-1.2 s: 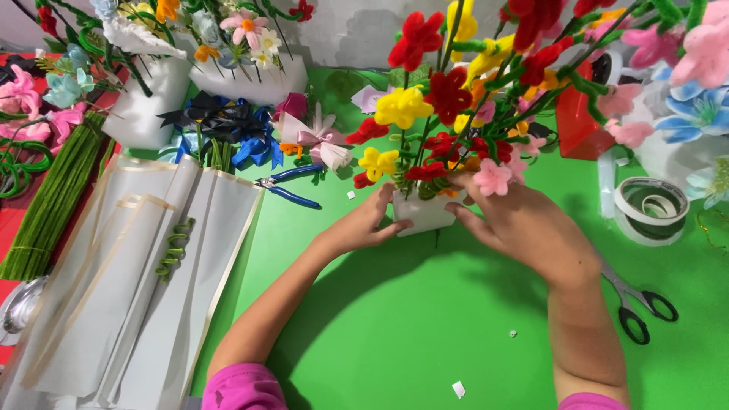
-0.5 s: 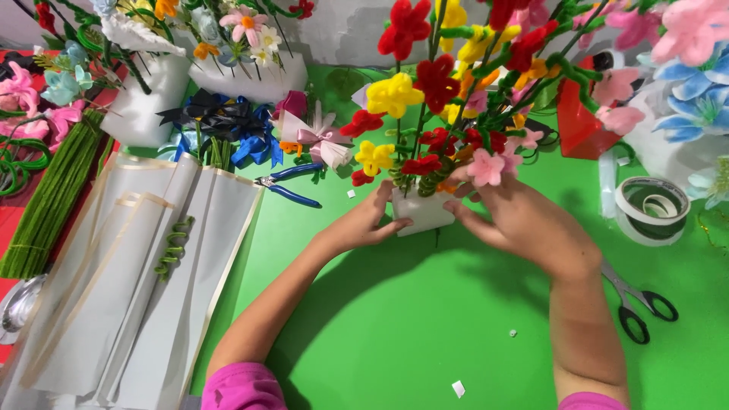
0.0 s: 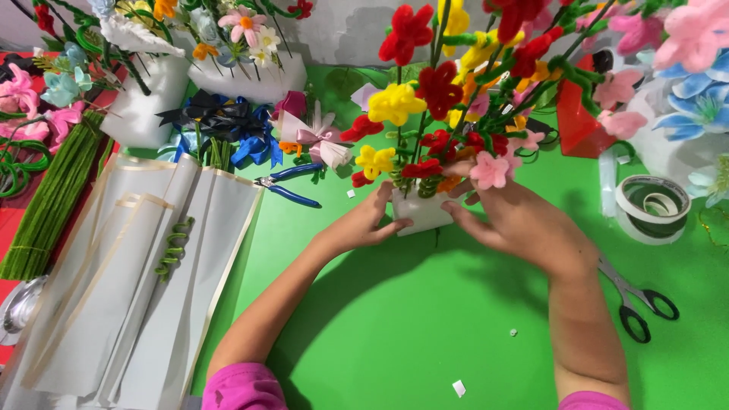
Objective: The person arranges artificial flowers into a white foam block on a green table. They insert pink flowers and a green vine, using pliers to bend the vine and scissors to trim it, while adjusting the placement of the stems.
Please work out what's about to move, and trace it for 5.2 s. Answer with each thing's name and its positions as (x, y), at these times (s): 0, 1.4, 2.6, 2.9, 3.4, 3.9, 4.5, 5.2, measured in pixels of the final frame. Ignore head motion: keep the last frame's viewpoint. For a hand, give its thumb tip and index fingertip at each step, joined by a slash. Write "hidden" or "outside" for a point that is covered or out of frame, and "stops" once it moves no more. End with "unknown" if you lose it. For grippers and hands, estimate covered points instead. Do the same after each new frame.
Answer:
right hand: (437, 207)/(454, 172) (435, 212)/(456, 185) (438, 181)/(438, 172) (437, 182)/(442, 176) (446, 191)/(452, 179) (446, 190)/(461, 173) (453, 177)/(468, 170) (449, 172)/(469, 159)

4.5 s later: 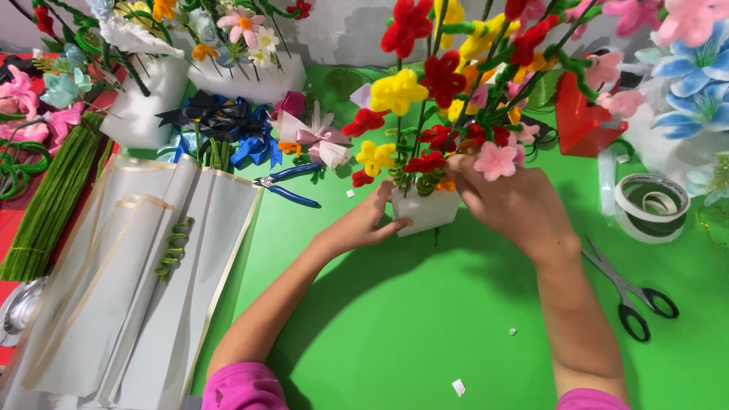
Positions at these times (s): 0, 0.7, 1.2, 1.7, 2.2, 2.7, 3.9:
right hand: (452, 175)/(467, 168) (448, 170)/(468, 157) (450, 167)/(466, 154) (456, 194)/(469, 176) (449, 192)/(466, 173) (447, 180)/(462, 169) (462, 238)/(451, 211)

